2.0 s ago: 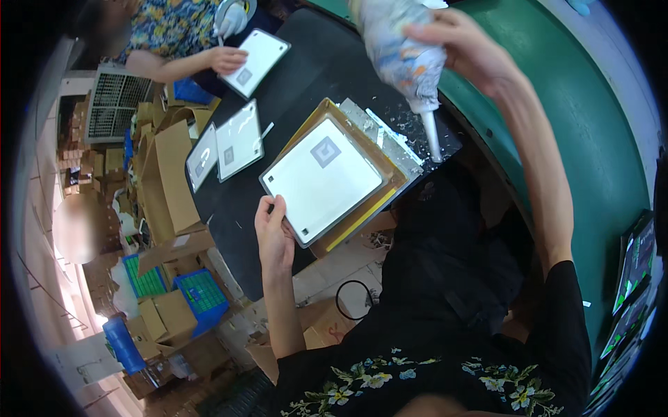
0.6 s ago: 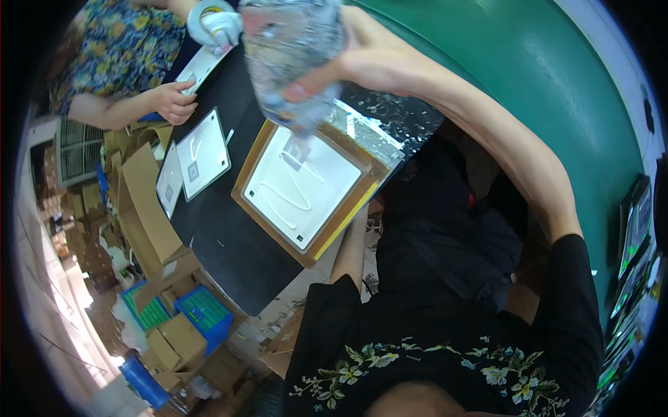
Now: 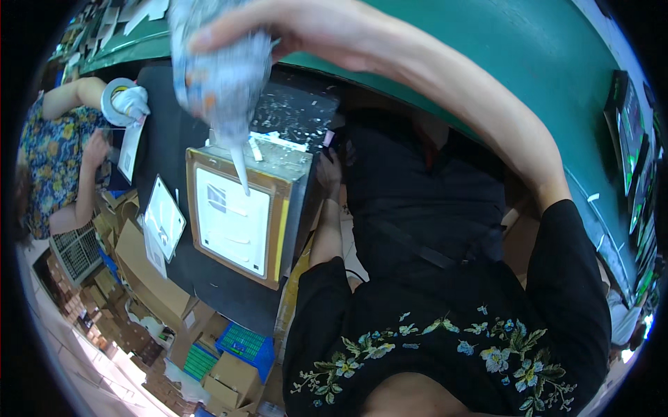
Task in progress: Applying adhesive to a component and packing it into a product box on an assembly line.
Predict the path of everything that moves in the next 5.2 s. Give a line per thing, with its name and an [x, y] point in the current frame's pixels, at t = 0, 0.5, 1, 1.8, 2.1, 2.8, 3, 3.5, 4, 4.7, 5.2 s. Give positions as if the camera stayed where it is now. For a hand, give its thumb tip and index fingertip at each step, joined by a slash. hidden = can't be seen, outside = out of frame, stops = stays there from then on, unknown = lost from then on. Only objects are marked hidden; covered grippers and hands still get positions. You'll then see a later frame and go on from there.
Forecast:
wrapped glue bottle: [221, 63] outside outside [305, 44] [223, 113] stops
white-backed mouse blister pack: [233, 221] [233, 221] [233, 221] [233, 221] [233, 221] [227, 237] [228, 231] [188, 230] [428, 59] [425, 51] [513, 43]
black and green mouse box: hidden hidden hidden hidden hidden outside outside outside [521, 10] [547, 14] [564, 23]
left hand: [329, 149]/[320, 149] [321, 152]/[304, 145] [321, 148]/[307, 140] [339, 224]/[341, 217] [233, 313]/[231, 290] [205, 285]/[216, 264] [203, 272]/[207, 255] [176, 299]/[157, 283] [365, 63]/[361, 46] [371, 49]/[363, 33] [506, 27]/[488, 3]
right hand: [198, 72]/[200, 46] outside outside [255, 6]/[254, 18] [210, 125]/[210, 87] outside outside outside outside [549, 2]/outside [554, 4]/outside

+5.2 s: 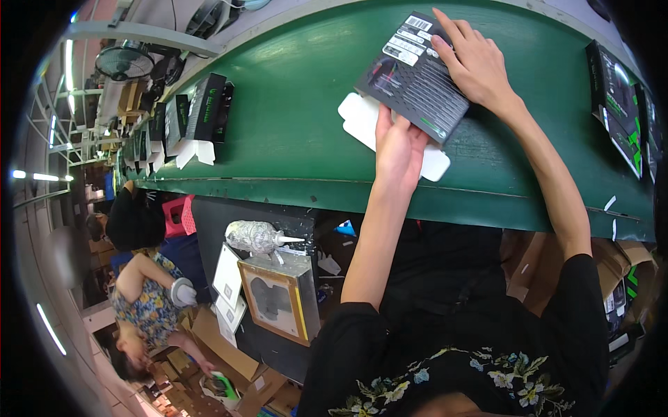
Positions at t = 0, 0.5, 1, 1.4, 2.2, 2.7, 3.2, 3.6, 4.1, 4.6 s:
wrapped glue bottle: [252, 237] [252, 237] [252, 237] [252, 237] [252, 237] [245, 234] [210, 215] [188, 276] [212, 288] [206, 269]
white-backed mouse blister pack: [413, 116] [487, 60] [457, 83] hidden hidden hidden hidden hidden hidden hidden
white-backed mouse blister pack: [228, 274] [228, 274] [228, 274] [228, 274] [228, 274] [230, 275] [228, 324] [265, 304] stops
black and green mouse box: [417, 77] [484, 110] [455, 104] [464, 113] [529, 109] [557, 112] stops
left hand: [403, 103]/[390, 83] [510, 168]/[508, 108] [504, 131]/[491, 83] [495, 130]/[487, 102] [282, 293]/[281, 284] [225, 301]/[234, 299] [196, 341]/[205, 336] [232, 290]/[228, 281] [290, 360]/[298, 342] [278, 355]/[286, 338]
right hand: [433, 39]/[440, 11] outside/[511, 10] [497, 15]/[466, 14] [425, 108]/[405, 78] [456, 59]/[440, 34] [253, 248]/[245, 214] [206, 214]/[211, 199] [193, 267]/[177, 246] [228, 303]/[211, 285] [219, 276]/[203, 257]

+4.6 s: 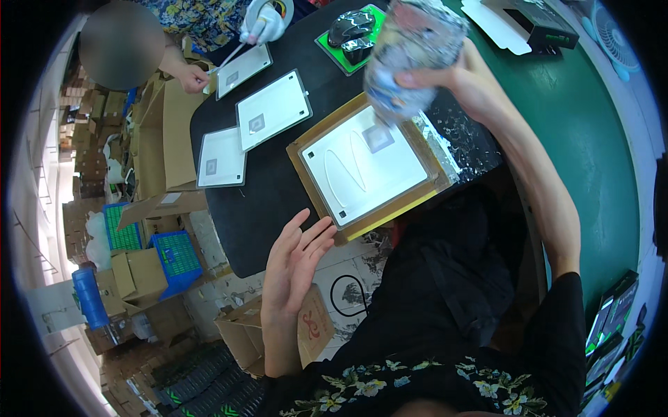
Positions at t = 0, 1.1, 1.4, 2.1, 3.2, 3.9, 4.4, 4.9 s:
wrapped glue bottle: [412, 57] [421, 94] stops
white-backed mouse blister pack: [363, 165] [341, 153] [479, 161] [567, 176] hidden hidden hidden hidden
white-backed mouse blister pack: [273, 109] [273, 109] [273, 109] [273, 109] [273, 109] [273, 109] [273, 109] [256, 119]
black and green mouse box: [535, 23] [535, 23] [559, 56] [615, 202] [626, 256] [628, 256] [608, 249] [621, 283]
left hand: [296, 228]/[310, 210] [261, 181]/[242, 154] [374, 166]/[356, 121] [543, 141]/[538, 115] [605, 262]/[618, 253] [606, 241]/[612, 238] [606, 227]/[622, 231] [282, 107]/[308, 97]
right hand: [400, 80]/[396, 41] [443, 40]/[456, 28] [558, 59]/[563, 45] [620, 199]/[631, 185] unknown

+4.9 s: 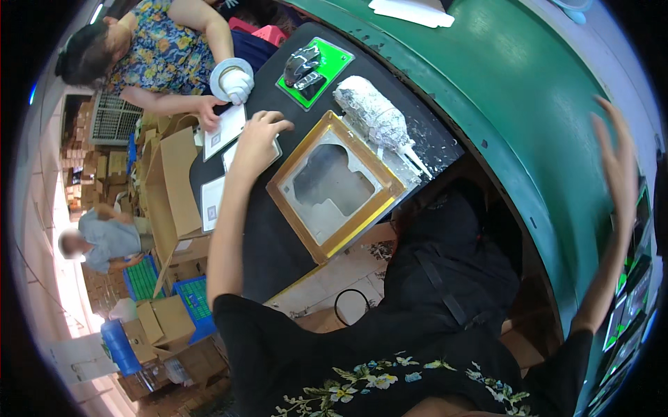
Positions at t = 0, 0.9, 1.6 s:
wrapped glue bottle: [372, 113] [404, 55] [334, 109]
white-backed mouse blister pack: [252, 154] [289, 180] [344, 190]
left hand: [269, 141]/[289, 129] [250, 201]/[247, 198] [299, 196]/[295, 183]
right hand: [598, 118]/[600, 100] [415, 66]/[403, 40] [326, 145]/[316, 94]

